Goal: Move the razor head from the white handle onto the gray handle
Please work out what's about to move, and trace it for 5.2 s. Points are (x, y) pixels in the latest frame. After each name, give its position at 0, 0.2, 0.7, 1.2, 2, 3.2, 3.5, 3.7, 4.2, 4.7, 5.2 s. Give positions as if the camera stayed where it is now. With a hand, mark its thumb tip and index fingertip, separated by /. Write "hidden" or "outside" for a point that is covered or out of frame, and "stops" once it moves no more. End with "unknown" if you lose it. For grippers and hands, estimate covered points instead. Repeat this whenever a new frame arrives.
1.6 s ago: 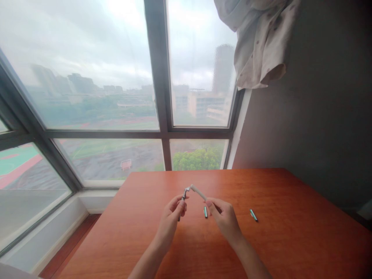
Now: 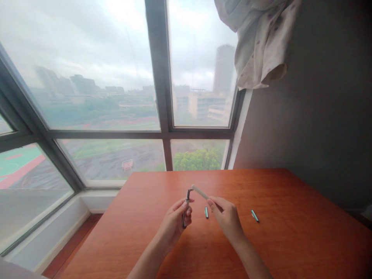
gray razor handle: (186, 208) (186, 208) (187, 209) (184, 208) (181, 204) (181, 203) stops

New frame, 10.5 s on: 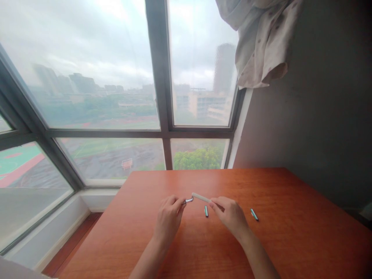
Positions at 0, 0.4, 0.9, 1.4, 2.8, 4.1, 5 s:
left hand: (184, 204)/(186, 203) (185, 204)/(187, 203) (186, 203)/(188, 201) (186, 201)/(189, 200) (185, 199)/(187, 197) (187, 199)/(192, 198) (186, 199)/(191, 197)

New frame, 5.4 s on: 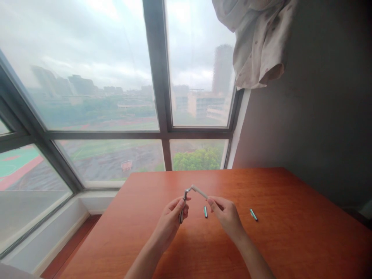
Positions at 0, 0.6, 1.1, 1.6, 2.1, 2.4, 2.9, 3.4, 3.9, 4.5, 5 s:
white toothbrush: (210, 199) (210, 200) (211, 200) (210, 200) (211, 201) (212, 200) (219, 203) (239, 215) (243, 216) stops
right hand: (210, 200)/(207, 210) (210, 199)/(207, 209) (211, 199)/(208, 206) (209, 200)/(206, 203) (210, 200)/(206, 203) (209, 201)/(207, 204) (216, 199)/(214, 204) (236, 206)/(238, 211) (240, 208)/(240, 211) (221, 208)/(218, 197) (210, 220)/(205, 214)

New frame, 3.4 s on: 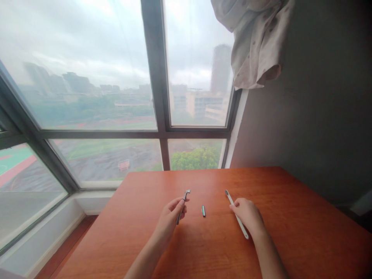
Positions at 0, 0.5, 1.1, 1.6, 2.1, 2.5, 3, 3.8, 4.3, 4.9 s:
gray razor handle: (182, 207) (182, 207) (182, 207) (182, 203) (183, 204) (184, 204) (189, 209) (192, 211) stops
razor head with green strip: (203, 211) (203, 211) (203, 211) (203, 211) (204, 212) (206, 213) (204, 201) stops
left hand: (186, 200)/(190, 200) (186, 200)/(190, 200) (187, 201)/(190, 201) (186, 201)/(189, 198) (187, 201)/(190, 198) (187, 202)/(191, 200) (194, 209)/(198, 206) (197, 212)/(199, 215) (197, 212)/(200, 209) (196, 212)/(199, 217)
right hand: (233, 205)/(235, 209) (237, 207)/(238, 210) (219, 207)/(216, 197) (208, 219)/(203, 213) (207, 218)/(203, 212) (210, 219)/(210, 219) (206, 207)/(204, 196) (209, 208)/(205, 196) stops

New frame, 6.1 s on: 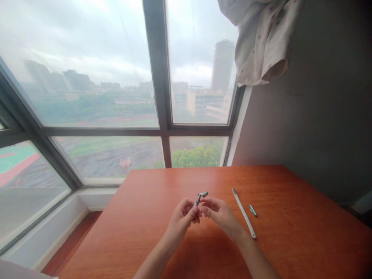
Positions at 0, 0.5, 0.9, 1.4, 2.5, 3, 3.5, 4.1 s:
gray razor handle: (196, 207) (204, 215) (202, 216) (200, 215) (234, 204) (235, 204) (236, 204) hidden
razor head with green strip: (204, 195) (204, 195) (208, 196) (205, 193) (226, 191) stops
left hand: (200, 206)/(198, 211) (205, 212)/(206, 218) (206, 213)/(207, 217) (204, 211)/(204, 216) (206, 216)/(207, 223) stops
right hand: (203, 208)/(199, 205) (201, 206)/(201, 207) (207, 198)/(205, 198) (210, 196)/(208, 196) (231, 200)/(232, 205) (232, 200)/(233, 203) (233, 201)/(234, 201) (218, 195)/(217, 202)

